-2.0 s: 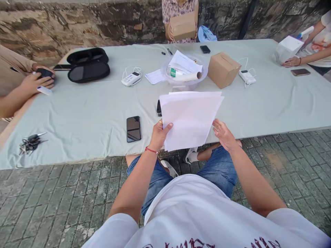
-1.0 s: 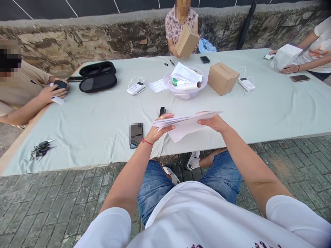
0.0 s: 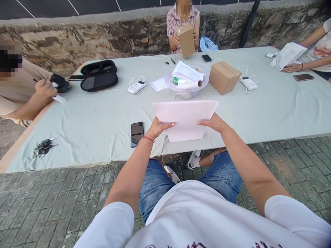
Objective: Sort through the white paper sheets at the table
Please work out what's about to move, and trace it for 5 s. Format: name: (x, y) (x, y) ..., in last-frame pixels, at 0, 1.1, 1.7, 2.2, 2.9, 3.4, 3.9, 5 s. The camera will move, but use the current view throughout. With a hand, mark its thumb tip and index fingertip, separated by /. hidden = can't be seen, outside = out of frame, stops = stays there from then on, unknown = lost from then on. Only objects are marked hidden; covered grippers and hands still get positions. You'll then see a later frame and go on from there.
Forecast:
stack of white paper sheets: (186, 119) (189, 158) (190, 156) (190, 156) (190, 156) (188, 155) (189, 147) (186, 145)
left hand: (175, 125)/(174, 116) (179, 156)/(181, 157) (177, 153)/(179, 155) (177, 153)/(180, 155) (175, 152)/(179, 155) (172, 144)/(175, 143) (179, 135)/(179, 134) (176, 130)/(176, 129)
right hand: (198, 124)/(195, 112) (201, 160)/(199, 160) (203, 154)/(202, 159) (204, 154)/(203, 159) (204, 154)/(200, 156) (205, 156)/(200, 156) (203, 132)/(198, 132) (193, 132)/(192, 133)

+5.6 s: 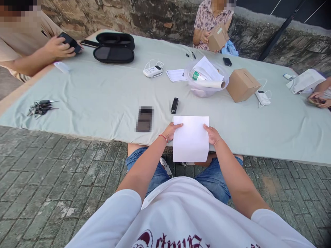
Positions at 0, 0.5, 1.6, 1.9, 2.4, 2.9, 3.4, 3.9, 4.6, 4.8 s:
left hand: (184, 125)/(184, 123) (184, 125)/(185, 124) (184, 126)/(185, 125) (184, 126)/(185, 125) (183, 125)/(184, 125) (183, 126)/(184, 125) (183, 125)/(183, 124) (177, 123)/(177, 127) (169, 123)/(172, 124) (170, 123)/(171, 124)
right hand: (203, 124)/(200, 129) (203, 125)/(200, 128) (193, 120)/(192, 117) (185, 118)/(185, 121) (182, 119)/(182, 122) (180, 122)/(175, 118) (176, 119)/(176, 122) (175, 118)/(178, 122) (197, 119)/(194, 121) (197, 119)/(195, 123)

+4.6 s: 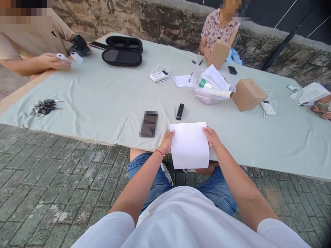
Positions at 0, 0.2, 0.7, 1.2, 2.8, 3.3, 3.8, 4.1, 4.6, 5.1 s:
stack of white paper sheets: (189, 145) (190, 146) (190, 146) (190, 146) (207, 122) (200, 152) (202, 154) (202, 155) (199, 155) (189, 142)
left hand: (175, 130)/(177, 131) (175, 129)/(176, 130) (176, 130)/(177, 130) (175, 130)/(177, 129) (188, 113)/(188, 115) (184, 130)/(186, 128) (184, 133)/(187, 131) (182, 135)/(185, 134) (180, 134)/(182, 134) (176, 123)/(176, 122)
right hand: (203, 127)/(199, 128) (204, 127)/(200, 131) (205, 128)/(201, 132) (205, 129)/(200, 130) (216, 126)/(213, 120) (212, 149)/(209, 147) (214, 153)/(211, 151) (213, 154)/(210, 152) (213, 149)/(210, 148) (199, 135)/(199, 136)

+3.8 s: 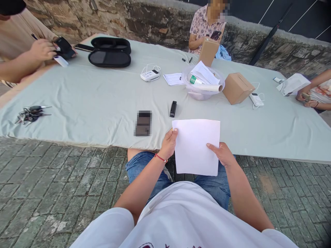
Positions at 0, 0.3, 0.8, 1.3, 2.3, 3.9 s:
stack of white paper sheets: (197, 147) (196, 148) (194, 148) (184, 138) (185, 136) hidden
left hand: (177, 128)/(181, 127) (175, 130)/(179, 129) (174, 129)/(176, 130) (170, 121)/(170, 120) unknown
right hand: (208, 145)/(205, 144) (207, 146)/(204, 145) (206, 141)/(204, 141) (193, 130)/(193, 131) (194, 130)/(195, 130) (167, 97)/(168, 98)

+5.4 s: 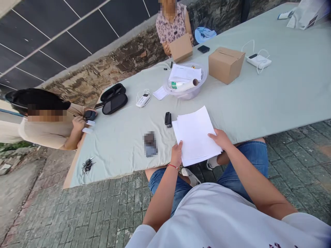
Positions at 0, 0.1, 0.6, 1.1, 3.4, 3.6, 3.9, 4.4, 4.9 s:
stack of white paper sheets: (197, 136) (198, 136) (207, 138) (213, 134) (217, 131) (210, 133) (201, 139) (213, 133) (197, 139)
left hand: (184, 141)/(185, 142) (184, 142)/(185, 142) (187, 142)/(187, 147) (183, 145)/(184, 144) (184, 144)/(179, 140) (183, 143)/(183, 143) (185, 144)/(182, 148) (182, 143)/(179, 140) (173, 141)/(183, 144)
right hand: (209, 134)/(208, 134) (211, 135)/(210, 134) (225, 137)/(224, 137) (237, 136)/(236, 134) (241, 133)/(241, 130) (231, 135)/(231, 132) (217, 139)/(218, 137) (235, 135)/(235, 132) (214, 141)/(212, 141)

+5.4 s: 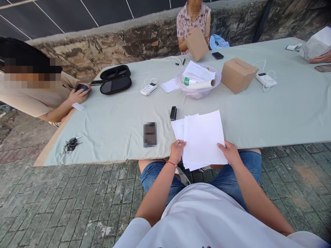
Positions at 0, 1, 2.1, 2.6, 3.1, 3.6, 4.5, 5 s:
stack of white paper sheets: (201, 140) (199, 140) (196, 140) (196, 107) (196, 121) (200, 126) (202, 121) (196, 142)
left hand: (187, 142)/(184, 144) (186, 143)/(179, 136) (187, 144)/(184, 138) (177, 125)/(175, 120) (182, 133)/(182, 123) (183, 129)/(183, 118) (184, 130)/(185, 129) (188, 150)/(188, 150)
right hand: (218, 144)/(217, 145) (219, 140)/(225, 130) (216, 140)/(222, 130) (215, 125)/(212, 115) (209, 128)/(205, 119) (212, 119)/(208, 117) (211, 117)/(210, 111) (208, 139)/(208, 140)

